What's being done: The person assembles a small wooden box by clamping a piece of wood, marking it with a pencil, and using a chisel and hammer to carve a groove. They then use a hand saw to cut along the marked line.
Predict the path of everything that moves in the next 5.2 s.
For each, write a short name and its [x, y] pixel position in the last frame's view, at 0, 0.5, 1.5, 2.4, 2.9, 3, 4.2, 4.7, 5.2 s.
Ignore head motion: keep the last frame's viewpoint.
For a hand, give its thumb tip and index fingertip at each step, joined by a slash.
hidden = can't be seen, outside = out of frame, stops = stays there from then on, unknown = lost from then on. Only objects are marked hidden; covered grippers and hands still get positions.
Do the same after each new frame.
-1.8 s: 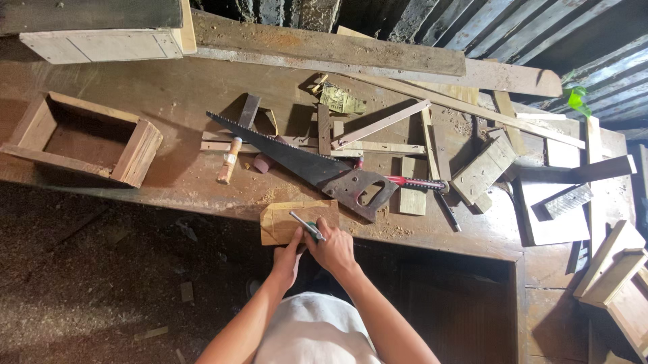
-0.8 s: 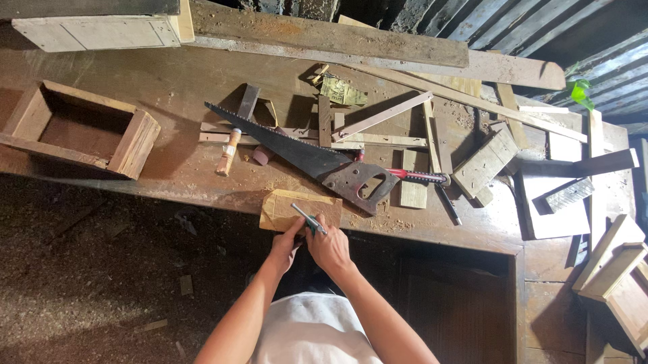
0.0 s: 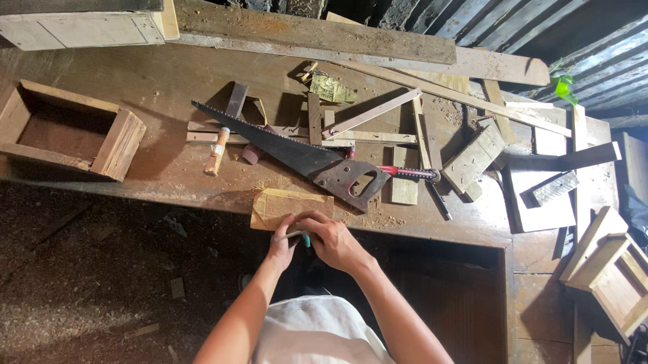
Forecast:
right hand: [312, 237]/[297, 228] [315, 239]/[301, 231] [304, 236]/[318, 223] [310, 230]/[305, 215] [303, 227]/[302, 220] [304, 227]/[303, 221] [309, 231]/[307, 216] stops

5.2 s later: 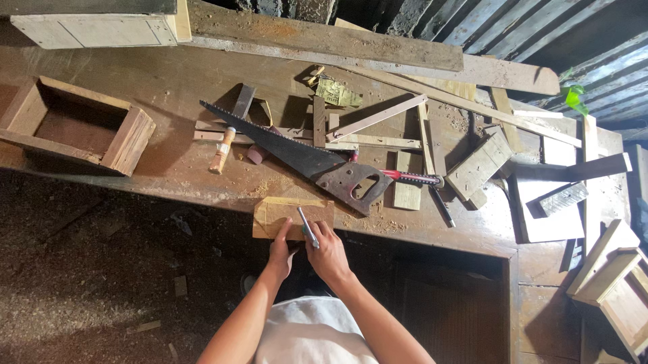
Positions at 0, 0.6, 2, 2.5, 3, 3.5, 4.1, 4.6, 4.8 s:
green C-clamp with metal handle: [312, 237] [310, 228] [331, 225] stops
right hand: [307, 237]/[307, 222] [306, 230]/[309, 216] [327, 230]/[323, 217] [325, 225]/[319, 215] [325, 227]/[320, 216] [324, 228]/[320, 215] [324, 225]/[324, 216] [320, 224]/[324, 216] [328, 233]/[340, 203]

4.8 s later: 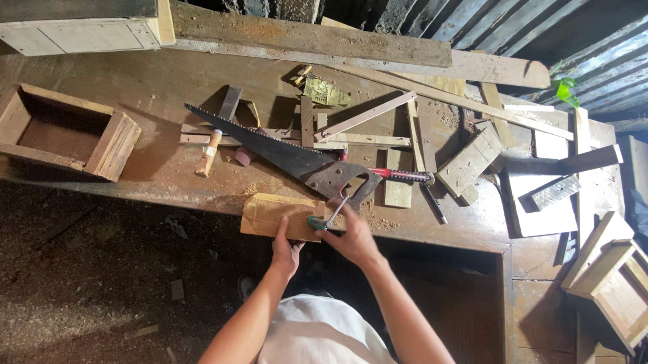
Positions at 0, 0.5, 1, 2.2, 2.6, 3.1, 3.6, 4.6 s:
right hand: [319, 234]/[331, 204] [325, 231]/[332, 207] [319, 220]/[322, 215] [319, 218]/[316, 217] [310, 215]/[311, 217] [320, 217]/[321, 216] [321, 216]/[325, 215] [313, 228]/[315, 205]

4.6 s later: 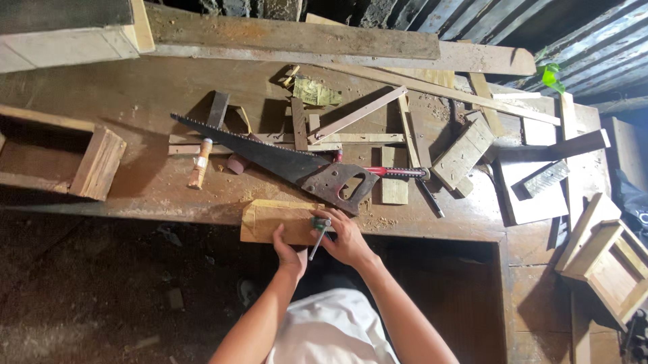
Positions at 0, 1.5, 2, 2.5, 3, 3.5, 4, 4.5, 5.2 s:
small wooden board with clipped corners: [283, 222] [287, 222] [291, 223] [292, 223] [293, 224] [301, 229] [301, 228] [302, 237] [296, 232]
green C-clamp with metal handle: [322, 226] [341, 235] [342, 234] [346, 233] [345, 233] [344, 232] [344, 232] [347, 230] [319, 223]
left hand: [279, 227]/[292, 217] [293, 233]/[297, 238] [296, 233]/[300, 240] [299, 232]/[300, 239] [299, 232]/[300, 238] [296, 233]/[277, 238] [293, 231]/[282, 237] [296, 245]/[286, 251] [292, 254]/[299, 246]
right hand: [313, 234]/[313, 211] [329, 229]/[328, 221] [331, 230]/[329, 223] [333, 231]/[330, 223] [334, 231]/[331, 222] [333, 230]/[332, 222] [331, 230]/[333, 222] [334, 229]/[336, 219] [309, 225]/[310, 217]

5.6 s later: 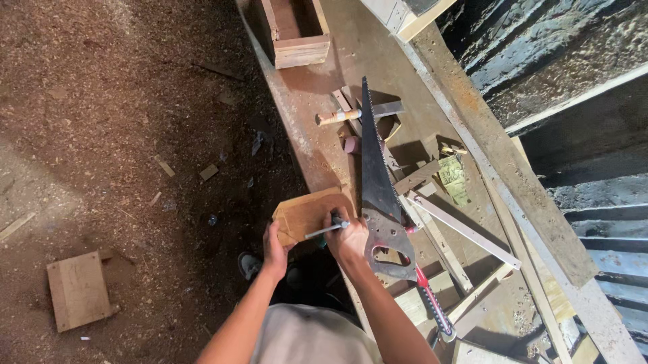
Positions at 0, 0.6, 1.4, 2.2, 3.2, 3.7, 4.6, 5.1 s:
small wooden board with clipped corners: [313, 214] [316, 207] [317, 208] [311, 205] [310, 204] [309, 205] [309, 204] [314, 199]
green C-clamp with metal handle: [332, 226] [332, 223] [331, 221] [322, 222] [322, 217] [321, 218] [322, 214] [321, 212]
left hand: [275, 220]/[284, 216] [293, 213]/[290, 209] [314, 227]/[313, 217] [308, 218]/[318, 213] [309, 214]/[316, 212] stops
right hand: [328, 213]/[334, 213] [327, 212]/[333, 212] [325, 209]/[333, 211] [324, 215]/[329, 206] [324, 214]/[325, 199] [320, 212]/[325, 200] [324, 210]/[324, 194] [327, 209]/[327, 198]

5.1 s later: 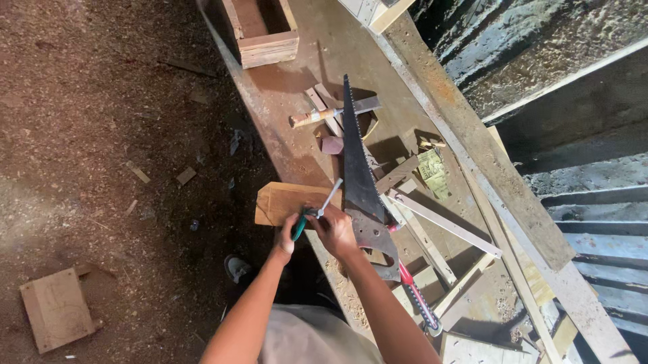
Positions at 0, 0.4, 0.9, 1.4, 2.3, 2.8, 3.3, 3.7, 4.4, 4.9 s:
green C-clamp with metal handle: [304, 218] [302, 220] [303, 217] [302, 217] [299, 221] [300, 219] [300, 220] [298, 223] [311, 223] [318, 223]
left hand: [291, 217]/[300, 215] [291, 217]/[299, 215] [291, 215]/[299, 215] [286, 212]/[291, 208] [283, 210]/[291, 206] [285, 210]/[291, 214] [286, 211]/[292, 209] [296, 219]/[290, 204] [291, 241]/[274, 230] [323, 222]/[320, 204]
right hand: [308, 218]/[307, 207] [307, 217]/[310, 206] [316, 221]/[340, 183] [323, 222]/[333, 203] [310, 203]/[299, 216] [319, 204]/[305, 214] [311, 193]/[316, 217] [328, 196]/[309, 217] [339, 196]/[328, 203] [339, 220]/[322, 203]

